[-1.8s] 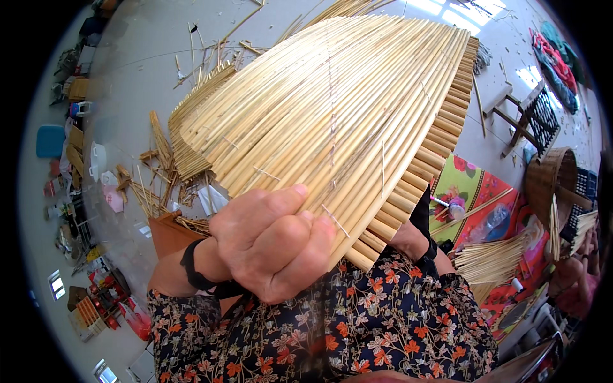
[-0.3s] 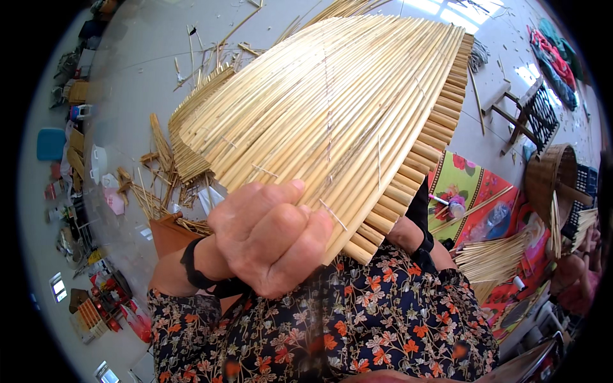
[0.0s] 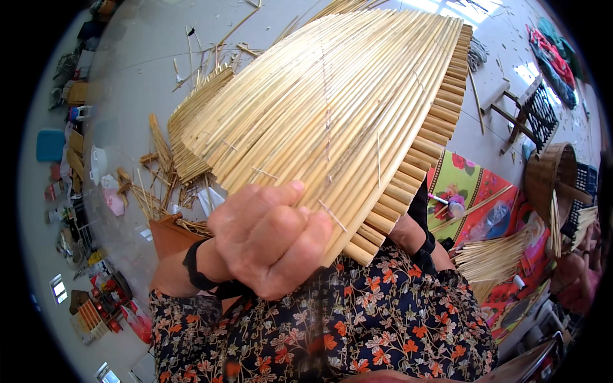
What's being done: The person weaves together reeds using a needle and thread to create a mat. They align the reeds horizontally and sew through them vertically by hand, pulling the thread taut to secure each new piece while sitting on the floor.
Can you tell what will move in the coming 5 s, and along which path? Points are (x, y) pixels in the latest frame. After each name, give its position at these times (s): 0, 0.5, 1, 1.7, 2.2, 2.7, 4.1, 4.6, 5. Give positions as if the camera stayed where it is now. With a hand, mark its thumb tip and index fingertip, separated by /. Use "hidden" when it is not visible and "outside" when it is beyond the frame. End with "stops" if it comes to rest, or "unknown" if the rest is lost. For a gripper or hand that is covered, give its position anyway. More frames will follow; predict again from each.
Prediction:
large stitched reed mat: (329, 120) (332, 122) (330, 122) (330, 122) (255, 30) (242, 18) (251, 11) (303, 42) (318, 106)
needle with white thread: hidden hidden hidden hidden (307, 143) (191, 105) (197, 103) hidden hidden
left hand: (309, 231)/(318, 211) (313, 229)/(325, 218) (316, 228)/(325, 214) (315, 225)/(324, 216) (189, 92)/(149, 124) (157, 87)/(127, 116) (169, 86)/(131, 120) (277, 147)/(223, 144) (307, 210)/(321, 196)
right hand: (328, 212)/(325, 186) (336, 212)/(334, 183) (329, 208)/(327, 183) (332, 206)/(329, 183) (322, 152)/(302, 147) (214, 111)/(202, 115) (216, 108)/(204, 115) (288, 141)/(274, 141) (333, 193)/(325, 171)

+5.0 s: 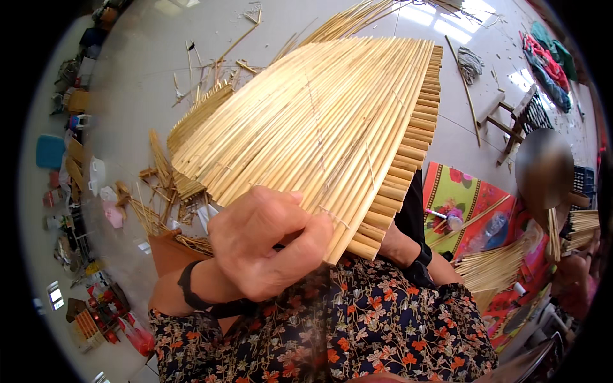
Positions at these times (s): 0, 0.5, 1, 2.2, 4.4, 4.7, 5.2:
large stitched reed mat: (321, 134) (318, 139) (332, 132) (331, 136) (329, 130) (324, 130) (298, 118)
left hand: (310, 234)/(325, 223) (317, 231)/(332, 227) (330, 227)/(345, 224) (327, 226)/(342, 224) (323, 232)/(335, 223) (324, 233)/(334, 225) (298, 218)/(301, 212)
right hand: (333, 215)/(326, 193) (334, 223)/(326, 203) (340, 222)/(333, 203) (341, 219)/(341, 198) (397, 212)/(358, 168) (425, 191)/(360, 163) (331, 196)/(330, 184)

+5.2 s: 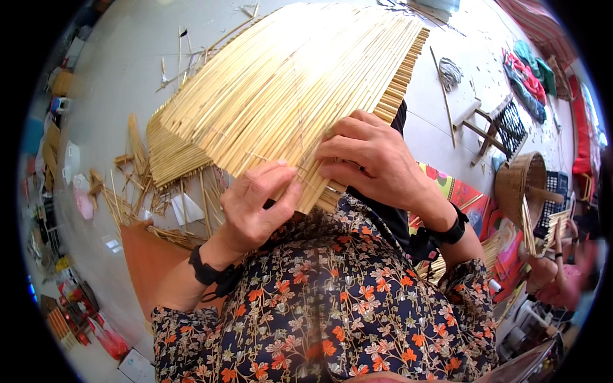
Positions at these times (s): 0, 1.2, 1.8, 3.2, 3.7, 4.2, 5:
large stitched reed mat: (302, 91) (291, 95) (303, 104) (301, 98) (285, 103) (294, 104) (311, 109)
needle with white thread: hidden (267, 178) (290, 182) (279, 176) (281, 158) (292, 162) (319, 169)
left hand: (290, 195)/(296, 186) (293, 199)/(281, 186) (281, 194)/(280, 194) (273, 183)/(268, 188) (241, 209)/(284, 213) (277, 184)/(294, 202) (273, 179)/(300, 194)
right hand: (329, 169)/(329, 157) (280, 108)/(271, 115) (318, 196)/(316, 184) (306, 182)/(307, 176) (308, 150)/(313, 150) (342, 137)/(339, 139) (338, 173)/(336, 165)

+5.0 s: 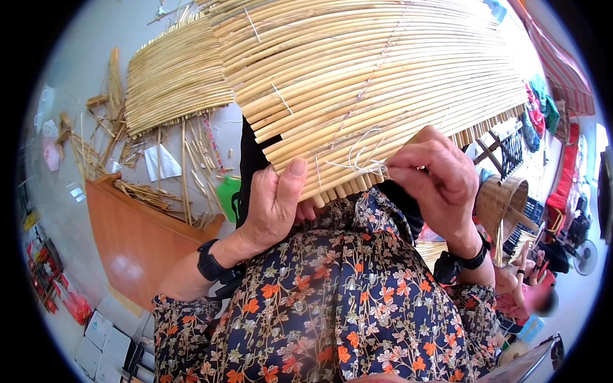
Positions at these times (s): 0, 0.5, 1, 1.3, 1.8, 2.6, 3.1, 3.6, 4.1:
large stitched reed mat: (364, 81) (365, 85) (365, 86) (365, 86) (370, 84) (383, 42) (322, 65) (442, 45) (452, 99)
needle with white thread: (369, 161) (335, 168) (334, 169) (335, 169) hidden hidden hidden hidden hidden
left hand: (299, 157)/(320, 177) (303, 157)/(324, 172) (305, 161)/(324, 181) (306, 162)/(325, 181) (312, 164)/(328, 180) (289, 138)/(304, 169) (256, 6)/(241, 57) (447, 93)/(374, 63) (412, 209)/(442, 178)
right hand: (391, 172)/(394, 164) (361, 183)/(352, 169) (363, 184)/(347, 167) (366, 182)/(348, 169) (366, 170)/(373, 173) (329, 155)/(326, 149) (287, 25)/(290, 30) (421, 99)/(409, 97) (455, 180)/(459, 173)

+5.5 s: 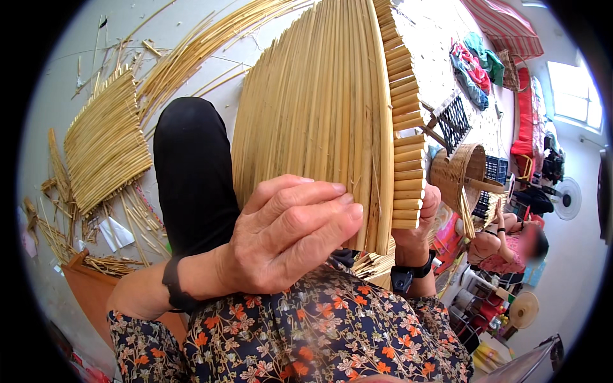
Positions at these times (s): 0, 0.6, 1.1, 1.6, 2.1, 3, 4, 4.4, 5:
large stitched reed mat: (330, 120) (332, 114) (332, 113) (330, 113) (332, 113) (281, 99) (241, 108) (237, 120) (241, 110)
needle with white thread: hidden hidden hidden hidden hidden hidden (301, 172) (290, 165) (230, 192)
left hand: (327, 231)/(352, 216) (340, 219)/(363, 211) (336, 220)/(360, 214) (333, 218)/(356, 211) (335, 219)/(359, 213) (333, 216)/(296, 203) (197, 216)/(212, 212) (219, 279)/(171, 205) (230, 232)/(201, 195)
right hand: (386, 196)/(382, 189) (389, 188)/(382, 182) (376, 183)/(364, 178) (388, 183)/(378, 184) (372, 197)/(378, 185) (316, 190)/(320, 183) (333, 173)/(347, 169) (309, 178)/(310, 170) (259, 210)/(238, 184)

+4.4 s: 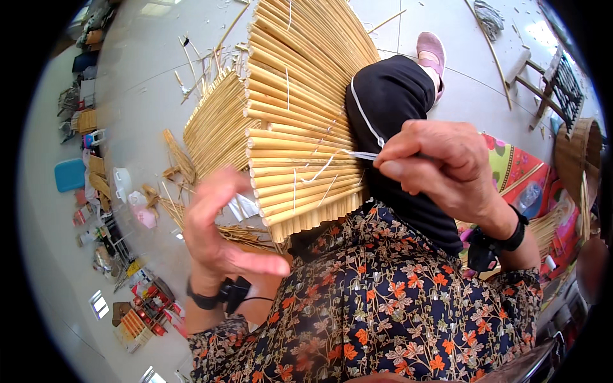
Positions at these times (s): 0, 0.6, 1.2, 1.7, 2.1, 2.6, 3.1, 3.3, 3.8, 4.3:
large stitched reed mat: (306, 120) (308, 110) (316, 106) (376, 72) (372, 67) (374, 69) (375, 68) (375, 67) (376, 66) (371, 64)
needle with white thread: (366, 155) (313, 183) (338, 172) hidden hidden hidden hidden hidden hidden hidden
left hand: (297, 257)/(257, 197) (319, 216)/(292, 185) (350, 211)/(319, 181) (409, 207)/(394, 159) (399, 193)/(397, 166) (401, 187)/(408, 170) (400, 188)/(409, 169) (400, 189)/(410, 168) (400, 188)/(412, 168) (404, 190)/(413, 162)
right hand: (387, 168)/(388, 159) (344, 198)/(316, 177) (368, 186)/(344, 167) (460, 151)/(439, 136) (480, 154)/(458, 140) (469, 149)/(453, 147) (472, 148)/(458, 143) (465, 144)/(452, 138) (462, 142)/(449, 137) (468, 139)/(451, 132)

